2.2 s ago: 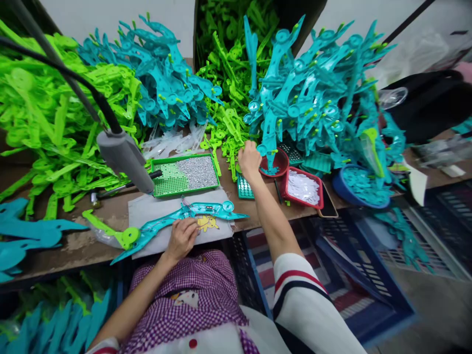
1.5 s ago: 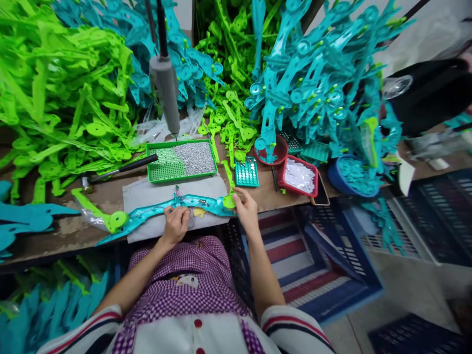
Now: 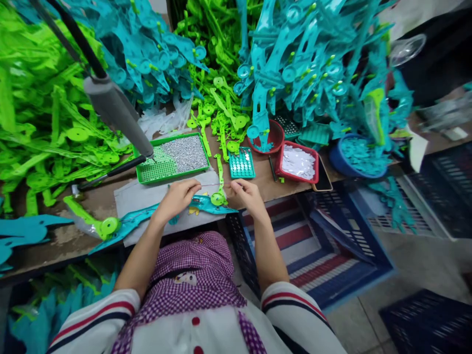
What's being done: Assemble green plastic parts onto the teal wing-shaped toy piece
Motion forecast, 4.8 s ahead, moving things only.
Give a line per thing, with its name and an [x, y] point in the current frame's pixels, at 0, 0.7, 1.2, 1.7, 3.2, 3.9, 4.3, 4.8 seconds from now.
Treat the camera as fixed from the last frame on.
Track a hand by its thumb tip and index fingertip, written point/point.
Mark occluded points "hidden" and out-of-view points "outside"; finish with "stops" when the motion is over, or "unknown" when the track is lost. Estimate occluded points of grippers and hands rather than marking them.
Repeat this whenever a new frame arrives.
green plastic arm with round hub: [220, 183] [220, 183] [221, 188] [226, 189] [230, 185] [223, 190] stops
left hand: [199, 187]/[201, 192] [200, 195]/[201, 197] [215, 191]/[217, 193] [212, 192]/[214, 194] [229, 212]/[231, 206] [219, 219]/[223, 216] stops
right hand: [229, 184]/[225, 189] [226, 189]/[221, 194] [225, 189]/[223, 189] [225, 194]/[222, 186] [237, 181]/[233, 182] [222, 181]/[222, 183] stops

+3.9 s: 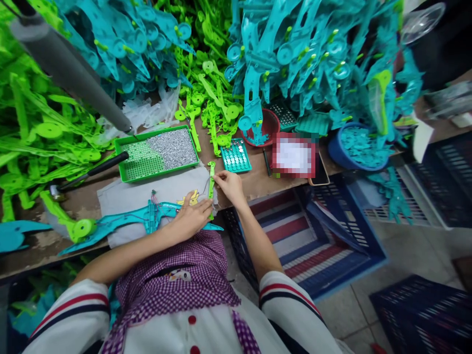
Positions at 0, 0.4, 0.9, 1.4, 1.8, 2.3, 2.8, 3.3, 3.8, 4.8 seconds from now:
left hand: [209, 216]/[214, 212] [207, 215]/[212, 211] [208, 216]/[213, 210] [209, 217]/[213, 211] [207, 216]/[213, 211] [208, 201]/[208, 189] [214, 191]/[216, 193] [212, 197]/[212, 200] [208, 197]/[209, 199] [209, 197]/[206, 198]

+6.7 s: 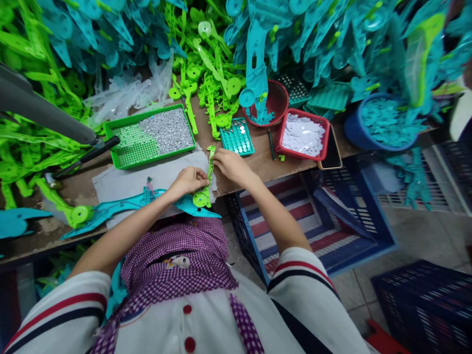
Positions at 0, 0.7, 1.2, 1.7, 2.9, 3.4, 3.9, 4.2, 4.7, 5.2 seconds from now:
teal wing-shaped toy piece: [142, 202] [142, 202] [142, 202] [142, 202] [142, 202] [142, 202] [140, 201] [139, 200] [138, 200] [141, 212]
left hand: [209, 182]/[207, 181] [206, 187]/[212, 185] [206, 191]/[207, 187] [206, 191]/[207, 191] [186, 204]/[200, 196] [181, 210]/[195, 202] [180, 211]/[189, 205] [171, 209]/[181, 206] [170, 208]/[178, 207] [174, 200]/[178, 207]
right hand: [213, 163]/[210, 164] [212, 182]/[204, 179] [207, 180]/[207, 182] [208, 181]/[209, 183] [204, 192]/[199, 189] [202, 192]/[199, 194] [194, 207]/[186, 203] stops

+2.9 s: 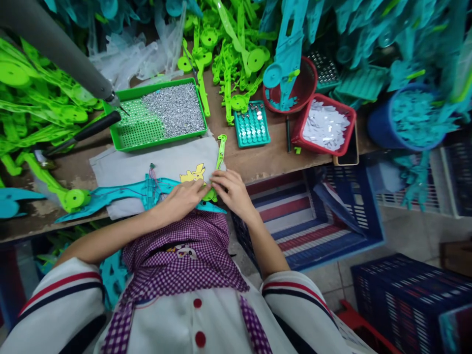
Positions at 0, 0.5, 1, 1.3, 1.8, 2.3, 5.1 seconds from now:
teal wing-shaped toy piece: [147, 192] [147, 192] [146, 191] [144, 190] [143, 190] [147, 203] [142, 191]
green plastic arm with round hub: [219, 162] [218, 163] [218, 164] [217, 164] [217, 165] [217, 165] [204, 172]
left hand: [193, 195]/[207, 187] [187, 200]/[202, 193] [186, 202]/[195, 196] [177, 200]/[188, 196] [176, 199]/[184, 197] [180, 190]/[184, 197] unknown
right hand: [213, 183]/[208, 180] [211, 183]/[207, 184] [202, 199]/[193, 193] [200, 203]/[191, 197] [201, 201]/[193, 197] [200, 201]/[194, 196] [153, 227]/[145, 207]

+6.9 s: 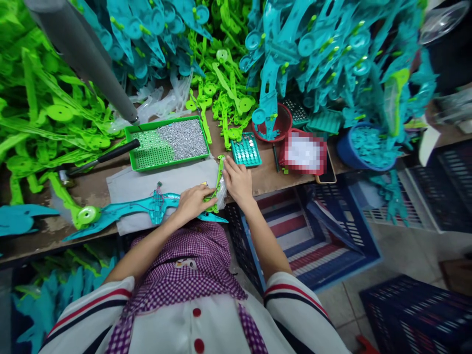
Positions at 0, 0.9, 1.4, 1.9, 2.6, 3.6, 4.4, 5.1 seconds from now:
green plastic arm cover with disc: [204, 121] [204, 121] [204, 121] [204, 121] [204, 121] [209, 122] [213, 158] [222, 190]
left hand: [215, 198]/[216, 191] [218, 200]/[216, 191] [218, 200]/[216, 191] [220, 200]/[216, 193] [212, 192]/[216, 193] [195, 201]/[201, 194] [173, 181]/[165, 161] [212, 219]/[223, 212]
right hand: [223, 170]/[221, 159] [223, 168]/[221, 160] [225, 166]/[221, 158] [226, 168]/[223, 159] [226, 167]/[221, 159] [210, 138]/[207, 131] [262, 149]/[252, 161] [227, 157]/[226, 154]

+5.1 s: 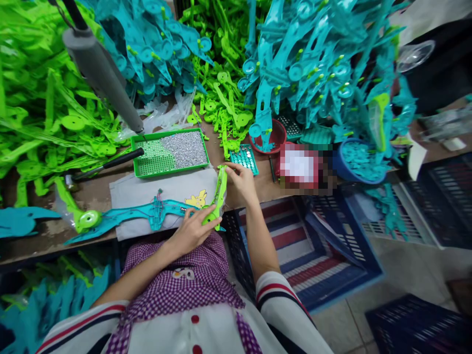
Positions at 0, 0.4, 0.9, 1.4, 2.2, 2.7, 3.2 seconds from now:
left hand: [210, 226]/[221, 220] [213, 222]/[221, 212] [214, 218]/[217, 211] [217, 204]/[215, 198] [212, 201]/[213, 198] [209, 203]/[208, 202] [208, 204]/[207, 203]
right hand: [226, 166]/[225, 164] [223, 165]/[220, 164] [224, 165]/[220, 166] [223, 168]/[217, 164] [215, 176]/[214, 161] [220, 170]/[215, 163] [220, 170]/[216, 161]

